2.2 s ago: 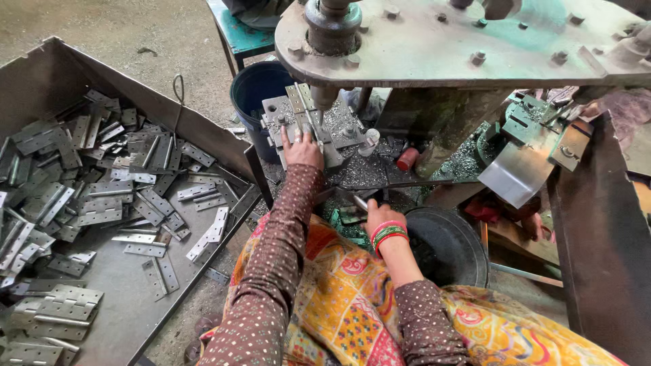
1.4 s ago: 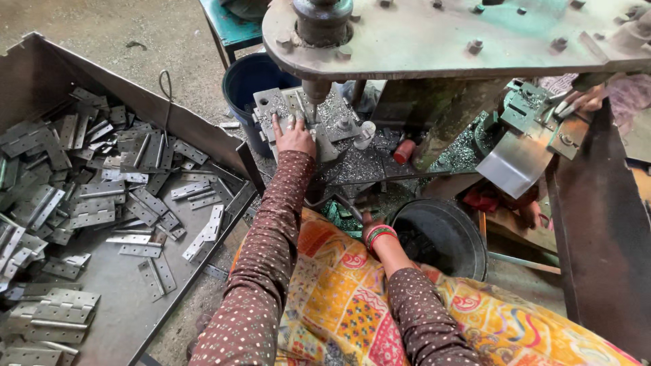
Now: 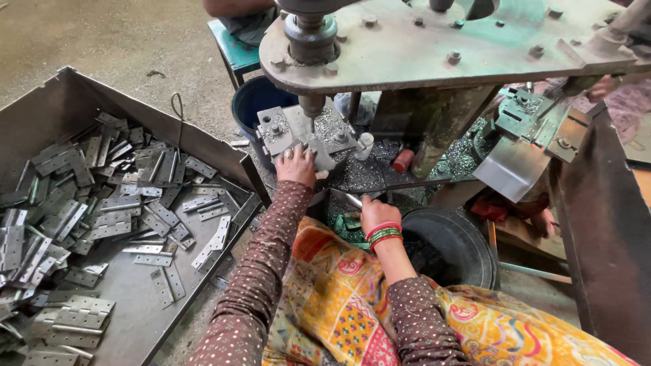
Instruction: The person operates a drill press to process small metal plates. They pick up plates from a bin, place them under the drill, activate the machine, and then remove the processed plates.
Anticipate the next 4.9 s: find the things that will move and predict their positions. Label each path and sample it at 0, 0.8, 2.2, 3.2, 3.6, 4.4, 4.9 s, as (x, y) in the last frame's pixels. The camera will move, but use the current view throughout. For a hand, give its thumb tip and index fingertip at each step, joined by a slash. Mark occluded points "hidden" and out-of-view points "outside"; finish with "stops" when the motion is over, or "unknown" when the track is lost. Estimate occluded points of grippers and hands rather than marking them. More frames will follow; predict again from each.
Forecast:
steel hinge plate: (317, 155) (309, 149) (299, 124) (303, 122) (299, 118) stops
metal drill press lever: (354, 200) (355, 207) (358, 208) (363, 221) (366, 199) (360, 195) (357, 195)
left hand: (304, 166)/(303, 149) (315, 166)/(311, 165) (310, 153)/(308, 156) (315, 152)/(313, 155) (288, 196)/(276, 181) (228, 230)/(216, 215) (230, 228)/(220, 220)
right hand: (361, 210)/(368, 204) (361, 223)/(370, 213) (364, 207)/(374, 218) (369, 224)/(380, 220) (369, 213)/(383, 205) (364, 208)/(377, 201) (362, 207)/(373, 200)

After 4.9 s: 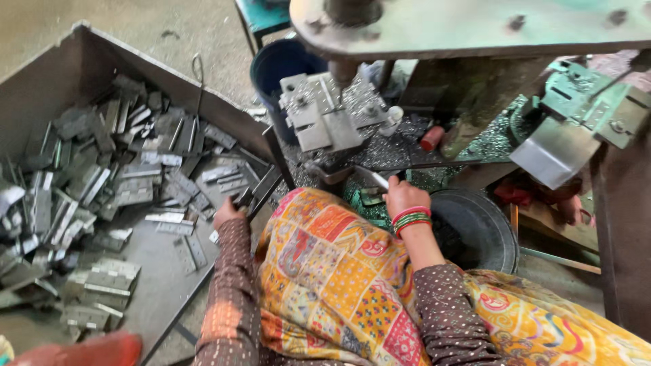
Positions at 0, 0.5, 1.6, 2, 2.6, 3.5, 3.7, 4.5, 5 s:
steel hinge plate: (242, 200) (298, 111) (331, 135) (328, 136) (333, 126) (332, 120) (331, 120) (323, 107) (326, 99)
metal drill press lever: (379, 181) (376, 184) (375, 187) (374, 187) (373, 191) (372, 203) (371, 191) (373, 205) (377, 206)
left hand: (245, 208)/(235, 199) (287, 135)/(285, 120) (312, 151)/(313, 124) (329, 157)/(313, 138) (336, 142)/(331, 139) (337, 143)/(330, 142) (335, 145)/(333, 143) (330, 135)/(329, 133) (330, 131)/(329, 131)
right hand: (383, 194)/(395, 187) (383, 197)/(393, 190) (383, 197)/(391, 190) (382, 198)/(390, 188) (384, 208)/(389, 196) (377, 220)/(385, 212) (379, 209)/(387, 200) (380, 208)/(394, 207) (388, 211)/(388, 202)

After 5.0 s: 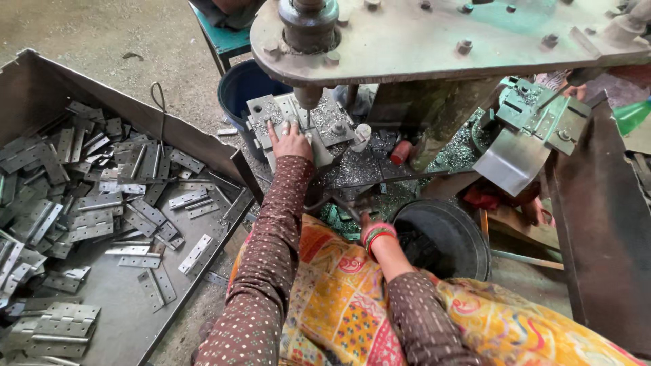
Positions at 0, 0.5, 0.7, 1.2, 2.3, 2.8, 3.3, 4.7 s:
steel hinge plate: (296, 115) (311, 145) (325, 160) (308, 147) (307, 141) (300, 135) (298, 122) (297, 106)
steel hinge plate: (194, 253) (194, 253) (194, 253) (194, 253) (194, 253) (194, 253) (194, 253) (202, 223)
metal drill press lever: (355, 215) (351, 195) (351, 191) (349, 197) (354, 207) (354, 213) (355, 212) (362, 190)
left hand: (303, 144)/(302, 144) (317, 169)/(312, 163) (319, 174)/(318, 167) (290, 162)/(299, 140) (310, 159)/(308, 154) (312, 150)/(308, 149) (308, 155)/(308, 157) (205, 230)/(197, 221)
right hand: (367, 219)/(366, 211) (356, 208)/(366, 200) (361, 200)/(366, 196) (355, 207)/(364, 200) (364, 220)/(367, 208) (362, 209)/(377, 218) (362, 226)/(372, 216) (366, 208)/(379, 195)

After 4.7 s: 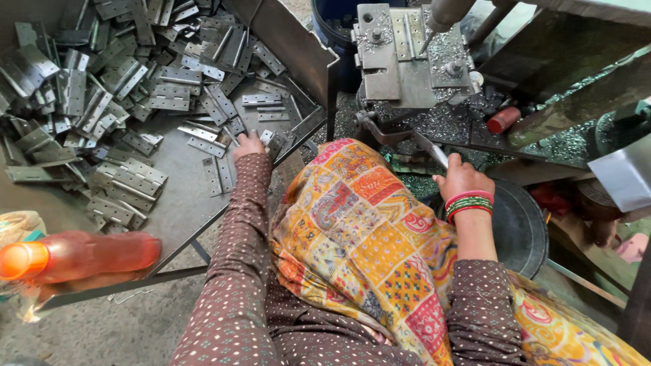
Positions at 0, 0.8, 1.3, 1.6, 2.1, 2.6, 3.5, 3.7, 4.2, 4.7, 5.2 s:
steel hinge plate: (409, 36) (409, 36) (409, 36) (409, 36) (409, 36) (409, 36) (409, 36) (409, 36) (409, 36) (406, 16) (397, 29)
steel hinge plate: (264, 139) (263, 129) (260, 145) (257, 146) (263, 147) (263, 153) (428, 86) (418, 95) (427, 86) (428, 62) (414, 67)
metal drill press lever: (438, 156) (439, 155) (440, 153) (441, 154) (439, 156) (433, 158) (430, 157) (425, 161) (424, 163) (412, 174) (409, 184)
left hand: (259, 147)/(253, 136) (267, 150)/(274, 123) (238, 166)/(266, 135) (246, 160)/(262, 131) (254, 142)/(249, 119) (257, 155)/(243, 135) (377, 129)/(399, 105) (374, 126)/(377, 89) (394, 110)/(394, 95) (394, 105)/(390, 95) (392, 97)/(391, 91)
right hand: (435, 177)/(455, 167) (436, 175)/(456, 166) (437, 176)/(458, 166) (437, 176)/(457, 166) (435, 176)/(455, 166) (430, 180)/(447, 168) (426, 180)/(443, 170) (422, 182)/(439, 172) (423, 183)/(439, 172) (417, 179)/(422, 191) (422, 183)/(431, 188)

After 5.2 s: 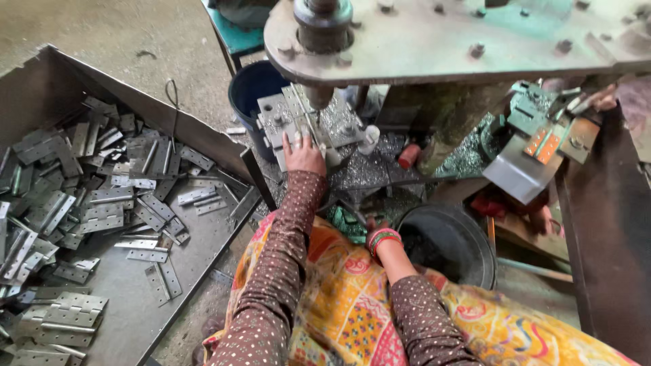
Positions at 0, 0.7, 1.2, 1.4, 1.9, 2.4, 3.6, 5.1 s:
steel hinge plate: (310, 129) (306, 115) (304, 102) (309, 125) (342, 170) (321, 143) (315, 137) (307, 109)
metal drill press lever: (359, 217) (362, 211) (361, 207) (361, 197) (357, 195) (359, 194) (359, 210) (364, 216)
left hand: (316, 149)/(315, 144) (315, 149)/(313, 151) (312, 139)/(310, 143) (318, 155)/(319, 151) (333, 168)/(323, 163) (308, 155)/(306, 137) (321, 154)/(318, 154) (318, 140)/(314, 137)
right hand: (368, 213)/(379, 215) (371, 225)/(376, 211) (373, 232)/(369, 211) (365, 217)/(375, 204) (364, 207)/(373, 198) (363, 206)/(372, 198) (370, 221)/(374, 214) (372, 212)/(384, 216)

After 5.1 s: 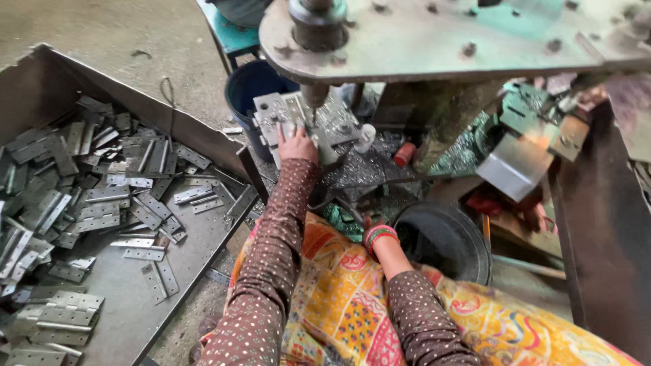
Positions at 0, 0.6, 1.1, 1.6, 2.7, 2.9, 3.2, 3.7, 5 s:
steel hinge plate: (160, 280) (156, 264) (158, 250) (170, 236) (309, 136) (307, 130) (307, 132) (303, 128) (303, 123)
metal drill press lever: (357, 216) (362, 189) (363, 187) (359, 189) (350, 196) (353, 213) (355, 207) (355, 212) (354, 201)
left hand: (311, 139)/(308, 137) (165, 266)/(154, 263) (191, 243)/(163, 233) (194, 247)/(186, 236) (312, 157)/(309, 155) (314, 156)/(311, 157) (313, 156)/(312, 154) (309, 154)/(310, 153) (316, 154)/(315, 144)
right hand: (365, 212)/(377, 216) (364, 207)/(380, 194) (366, 206)/(381, 194) (363, 208)/(375, 195) (355, 217)/(366, 201) (358, 220)/(367, 215) (359, 218)/(369, 213) (364, 223)/(370, 217) (358, 218)/(369, 207)

